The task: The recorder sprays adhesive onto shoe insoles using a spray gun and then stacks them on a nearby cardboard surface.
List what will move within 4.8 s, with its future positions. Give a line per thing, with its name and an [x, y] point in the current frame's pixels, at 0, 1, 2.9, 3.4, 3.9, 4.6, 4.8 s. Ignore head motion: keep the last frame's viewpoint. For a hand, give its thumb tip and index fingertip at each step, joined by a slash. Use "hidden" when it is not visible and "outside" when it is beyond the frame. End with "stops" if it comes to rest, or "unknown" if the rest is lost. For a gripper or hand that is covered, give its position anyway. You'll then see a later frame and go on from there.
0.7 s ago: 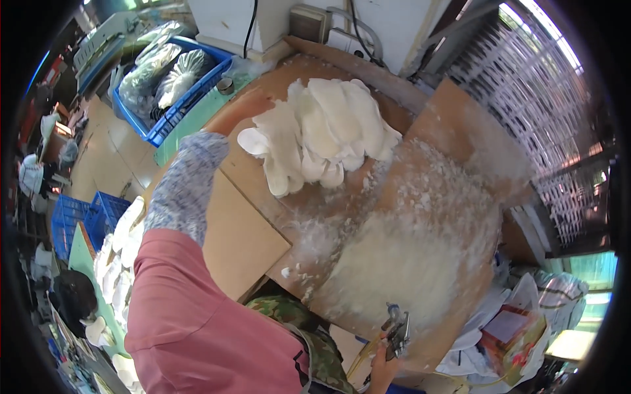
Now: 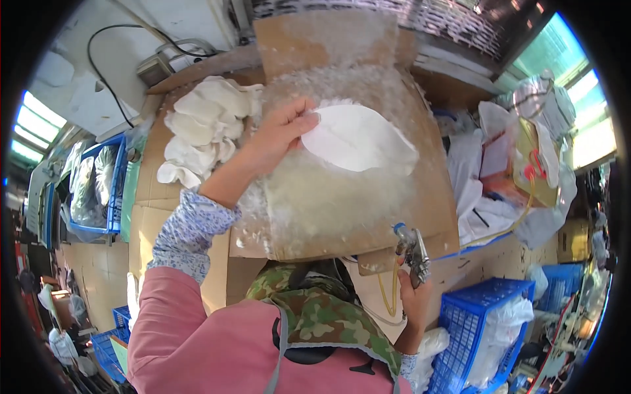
white shoe insole: [359, 139] [349, 199] [347, 202] [348, 200] [348, 198] [243, 213] [220, 267]
metal spray gun with blue nozzle: [414, 254] [416, 232] [405, 215] [413, 218] [367, 233] [399, 219] [366, 215]
left hand: [312, 119]/[315, 121] [308, 212]/[305, 198] [305, 218]/[302, 205] [305, 216]/[302, 204] [306, 214]/[302, 202] [230, 237]/[220, 224] [221, 307]/[211, 302]
right hand: [400, 273]/[402, 262] [400, 249]/[402, 242] [396, 235]/[400, 229] [403, 237]/[410, 231] [368, 253]/[371, 246] [394, 242]/[395, 226] [372, 240]/[368, 227]

